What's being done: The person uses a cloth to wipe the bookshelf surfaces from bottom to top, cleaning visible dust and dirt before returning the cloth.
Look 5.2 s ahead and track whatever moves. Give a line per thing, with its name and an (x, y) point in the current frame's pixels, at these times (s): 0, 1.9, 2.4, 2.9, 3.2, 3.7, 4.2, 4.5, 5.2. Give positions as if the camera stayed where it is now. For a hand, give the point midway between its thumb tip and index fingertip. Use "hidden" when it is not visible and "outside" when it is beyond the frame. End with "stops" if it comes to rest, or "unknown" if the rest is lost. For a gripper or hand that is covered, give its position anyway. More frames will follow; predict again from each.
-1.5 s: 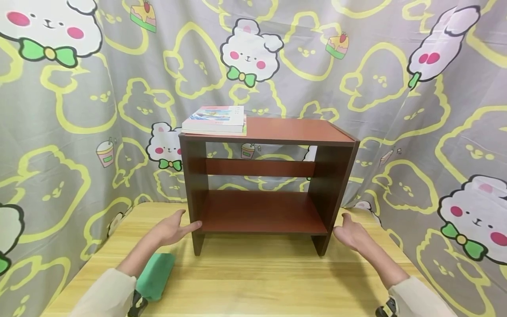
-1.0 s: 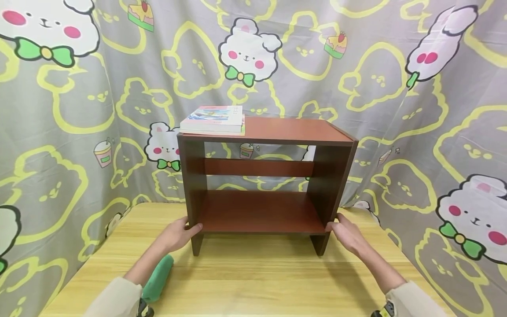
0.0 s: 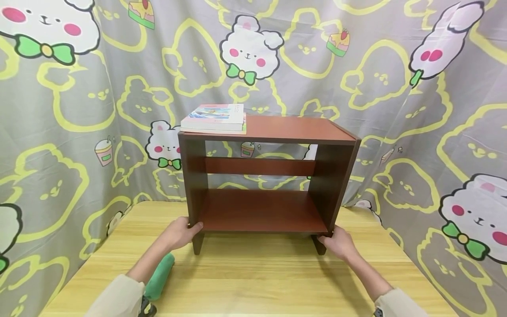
green cloth: (158, 277) (158, 277) (159, 271) (185, 260) (205, 252) (229, 216) (218, 217) (217, 216) (246, 214)

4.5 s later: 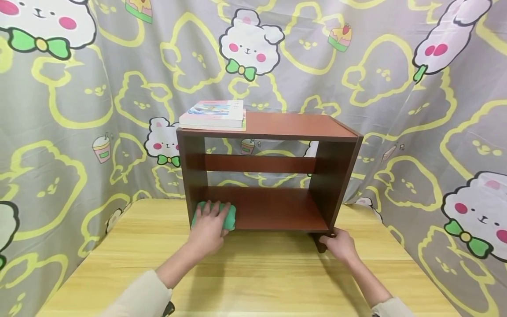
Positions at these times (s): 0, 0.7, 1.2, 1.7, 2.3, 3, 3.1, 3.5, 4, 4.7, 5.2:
green cloth: (216, 215) (245, 212) (294, 213) (308, 216) (274, 217) (219, 210) (219, 211) (229, 215) (273, 212) (306, 216) (268, 215)
left hand: (228, 220) (260, 217) (310, 219) (324, 223) (286, 222) (228, 214) (228, 215) (242, 221) (287, 218) (321, 225) (278, 221)

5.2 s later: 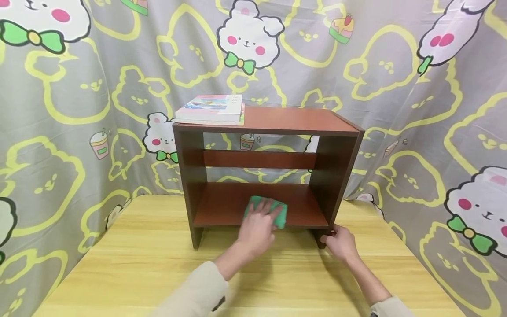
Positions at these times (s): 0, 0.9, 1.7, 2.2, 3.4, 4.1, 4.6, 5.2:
green cloth: (268, 211) (217, 207) (252, 210) (291, 210) (305, 205) (323, 199) stops
left hand: (278, 218) (226, 212) (264, 216) (305, 217) (310, 206) (322, 203) (327, 204) (325, 200)

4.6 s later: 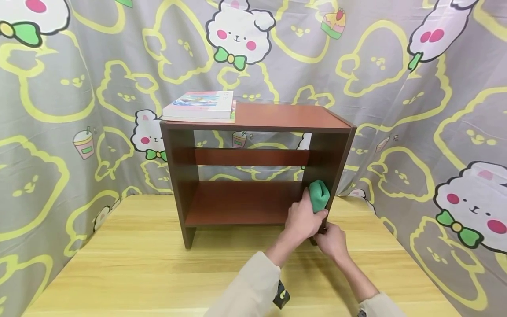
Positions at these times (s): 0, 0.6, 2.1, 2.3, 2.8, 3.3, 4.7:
green cloth: (318, 195) (316, 195) (334, 156) (330, 169) (320, 194) (320, 192) (342, 143)
left hand: (319, 201) (318, 197) (334, 155) (329, 169) (319, 195) (320, 192) (344, 148)

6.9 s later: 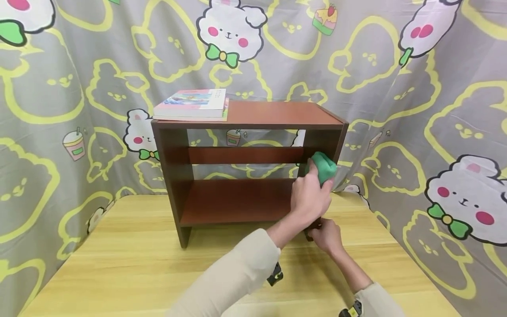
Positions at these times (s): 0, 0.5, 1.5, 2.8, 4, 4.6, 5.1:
green cloth: (323, 167) (335, 143) (318, 179) (319, 175) (318, 181) (303, 202) (297, 206)
left hand: (323, 166) (336, 143) (318, 179) (318, 174) (315, 184) (309, 203) (310, 210)

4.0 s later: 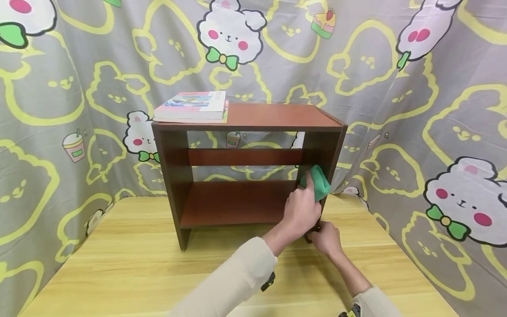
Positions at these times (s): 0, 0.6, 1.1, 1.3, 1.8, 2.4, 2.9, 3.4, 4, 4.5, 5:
green cloth: (318, 182) (302, 204) (296, 208) (291, 208) (261, 207) (248, 208) (242, 206) stops
left hand: (314, 185) (309, 205) (309, 211) (303, 212) (269, 212) (254, 211) (241, 199) (162, 184) (188, 223) (187, 230) (182, 234)

